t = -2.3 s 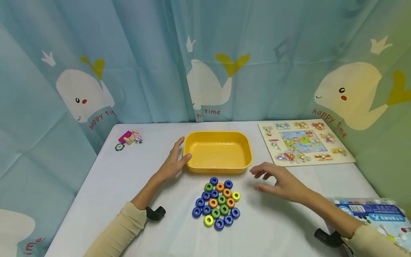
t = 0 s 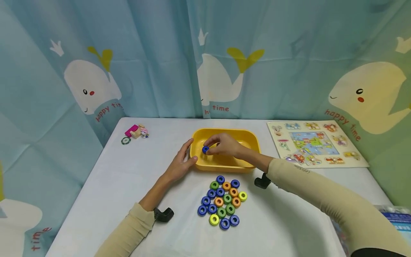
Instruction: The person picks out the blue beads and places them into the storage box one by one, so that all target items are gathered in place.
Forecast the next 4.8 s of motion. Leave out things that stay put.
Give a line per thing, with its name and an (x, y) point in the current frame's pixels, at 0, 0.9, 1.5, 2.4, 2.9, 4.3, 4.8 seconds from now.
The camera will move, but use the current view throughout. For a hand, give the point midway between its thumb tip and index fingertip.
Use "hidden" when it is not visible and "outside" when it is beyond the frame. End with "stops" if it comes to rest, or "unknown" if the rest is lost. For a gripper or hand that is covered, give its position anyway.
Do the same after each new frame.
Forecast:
blue ring bead: (205, 150) (199, 156) stops
blue ring bead: (234, 221) (234, 221) (235, 220) (233, 179) (209, 153) stops
right hand: (214, 150) (218, 150) (244, 221) (242, 182) (217, 153) (241, 216) (234, 229)

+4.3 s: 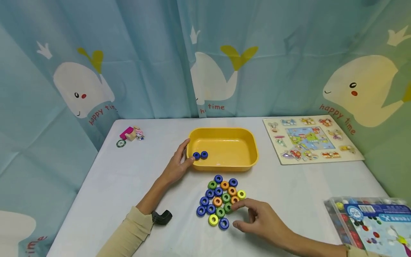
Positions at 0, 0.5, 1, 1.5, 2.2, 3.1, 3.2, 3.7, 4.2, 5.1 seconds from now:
blue ring bead: (223, 223) (223, 223) (223, 226) (234, 187) (214, 154) (212, 160) stops
right hand: (240, 215) (233, 228) (230, 227) (242, 188) (222, 155) (223, 155) (227, 156) (254, 181) (246, 182) (246, 186)

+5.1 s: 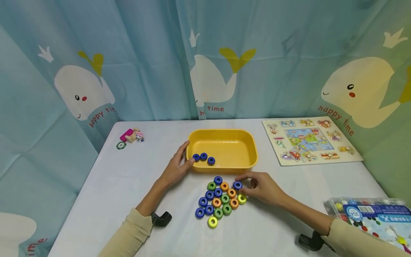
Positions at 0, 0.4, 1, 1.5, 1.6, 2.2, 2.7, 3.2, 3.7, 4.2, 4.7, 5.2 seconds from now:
blue ring bead: (238, 186) (235, 176) (217, 149) (214, 154) stops
blue ring bead: (200, 213) (200, 213) (200, 213) (200, 213) (200, 213) (200, 213) (200, 213) (200, 213) (200, 207) (216, 158) (222, 158) (219, 162)
right hand: (246, 187) (244, 177) (226, 150) (222, 154) (222, 155) (213, 175) (206, 213) (205, 215) (207, 210) (224, 160) (229, 160) (227, 163)

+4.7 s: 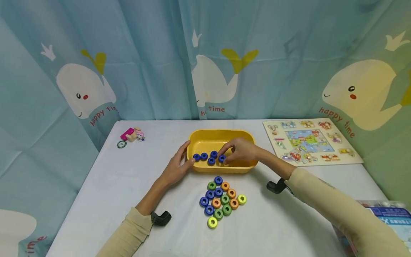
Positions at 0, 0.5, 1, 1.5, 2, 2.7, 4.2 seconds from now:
blue ring bead: (209, 211) (209, 211) (209, 211) (209, 211) (210, 211) (209, 213) (223, 153)
right hand: (229, 160) (227, 163) (223, 169) (217, 210) (217, 213) (214, 216) (231, 154)

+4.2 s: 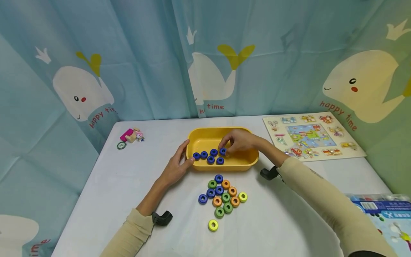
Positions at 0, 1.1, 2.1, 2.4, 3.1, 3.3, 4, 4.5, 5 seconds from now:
blue ring bead: (203, 199) (203, 199) (203, 199) (201, 193) (202, 143) (201, 142) (199, 147) stops
right hand: (231, 152) (215, 181) (209, 201) (207, 195) (209, 144) (208, 143) (206, 147) (212, 141) (222, 183)

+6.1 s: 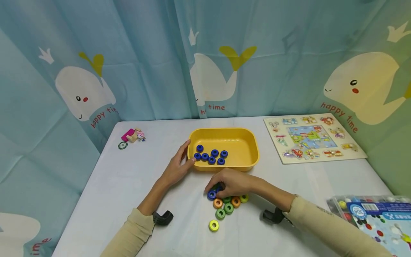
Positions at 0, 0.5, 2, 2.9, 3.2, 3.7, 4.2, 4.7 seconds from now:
blue ring bead: (212, 194) (211, 197) (208, 144) (207, 147) stops
right hand: (218, 195) (217, 198) (215, 144) (214, 146) (215, 149) (227, 183) (225, 192) (223, 197)

